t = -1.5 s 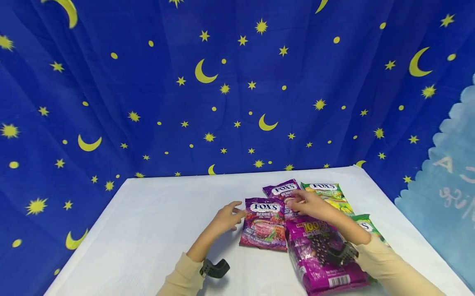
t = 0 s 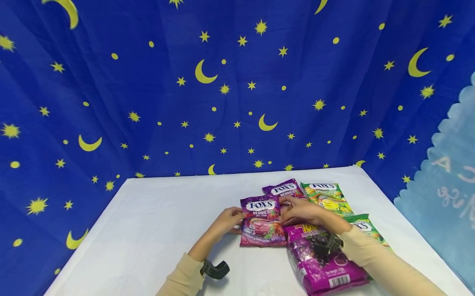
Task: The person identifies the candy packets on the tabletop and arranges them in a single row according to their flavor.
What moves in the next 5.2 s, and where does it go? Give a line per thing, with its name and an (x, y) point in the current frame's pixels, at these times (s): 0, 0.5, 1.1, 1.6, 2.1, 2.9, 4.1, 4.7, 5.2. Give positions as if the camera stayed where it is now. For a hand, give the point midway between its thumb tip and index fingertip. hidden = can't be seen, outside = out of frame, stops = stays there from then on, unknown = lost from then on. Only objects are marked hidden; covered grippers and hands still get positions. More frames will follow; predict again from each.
purple Fox's Berries candy packet: (262, 220) (260, 218) (249, 213) (233, 213) (216, 211) (191, 208) (183, 208) stops
left hand: (243, 214) (241, 213) (230, 211) (213, 210) (196, 209) (171, 207) (163, 206) stops
right hand: (278, 211) (276, 209) (265, 205) (249, 205) (233, 204) (208, 202) (200, 203) (199, 208) (199, 211)

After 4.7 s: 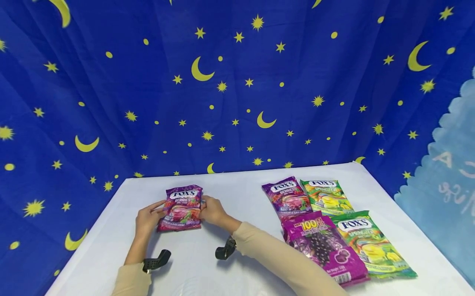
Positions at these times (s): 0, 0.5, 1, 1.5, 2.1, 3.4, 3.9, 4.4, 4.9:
left hand: (162, 208) (162, 208) (176, 196) (197, 198) (218, 201) (262, 205) (272, 207) (273, 208) (269, 206)
right hand: (199, 207) (198, 210) (201, 211) (211, 211) (244, 206) (296, 192) (303, 193) (301, 198) (297, 197)

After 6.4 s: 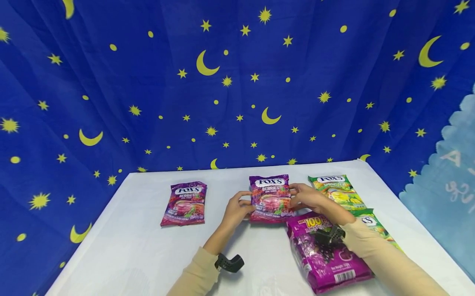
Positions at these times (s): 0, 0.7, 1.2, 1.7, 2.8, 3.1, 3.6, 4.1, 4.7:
purple Fox's Berries candy packet: (270, 199) (262, 200) (255, 202) (245, 202) (223, 200) (219, 200) stops
left hand: (253, 201) (243, 202) (235, 203) (226, 203) (203, 201) (201, 202) stops
right hand: (286, 197) (277, 200) (269, 200) (259, 201) (234, 198) (231, 199) (228, 199) (228, 200) (230, 203)

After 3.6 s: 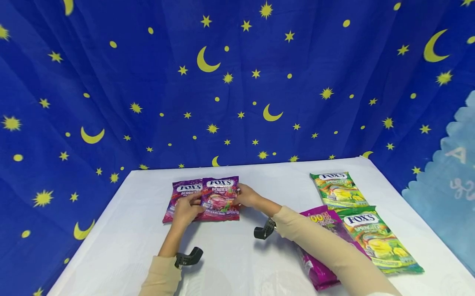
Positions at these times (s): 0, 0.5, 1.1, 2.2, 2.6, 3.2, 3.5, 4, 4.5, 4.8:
magenta blackcurrant gummy bag: (328, 229) (328, 229) (328, 229) (328, 229) (328, 229) (328, 229) (328, 229) (326, 244) stops
left hand: (201, 201) (201, 202) (201, 202) (242, 220) (264, 235) (286, 238) (293, 239) (295, 240) stops
right hand: (229, 196) (230, 197) (232, 200) (249, 203) (277, 208) (308, 206) (320, 209) (331, 214) (334, 227) (334, 227)

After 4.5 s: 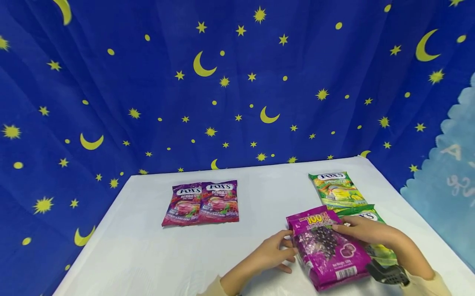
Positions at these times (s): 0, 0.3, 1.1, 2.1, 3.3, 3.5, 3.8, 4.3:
magenta blackcurrant gummy bag: (326, 244) (325, 245) (314, 242) (293, 227) (262, 199) (257, 195) (254, 192) (253, 193)
left hand: (296, 242) (295, 243) (290, 237) (274, 220) (243, 194) (239, 190) (236, 186) (236, 187)
right hand: (333, 227) (332, 226) (325, 225) (309, 222) (278, 195) (272, 191) (267, 188) (265, 188)

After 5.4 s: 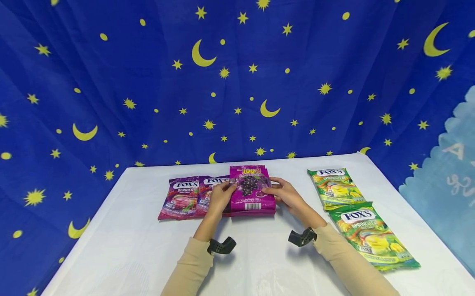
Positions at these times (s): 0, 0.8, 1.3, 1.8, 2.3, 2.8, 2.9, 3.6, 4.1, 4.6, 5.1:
green Fox's Spring Tea packet: (370, 236) (370, 236) (370, 236) (370, 236) (370, 236) (370, 236) (370, 236) (357, 245) (346, 241) (333, 237) (321, 231)
left hand: (230, 183) (232, 182) (269, 196) (300, 225) (315, 231) (323, 235) (323, 235) (326, 238) (322, 235) (309, 230) (297, 226)
right hand: (264, 184) (275, 191) (298, 200) (328, 205) (364, 209) (389, 217) (389, 219) (373, 229) (365, 229) (351, 228) (336, 221)

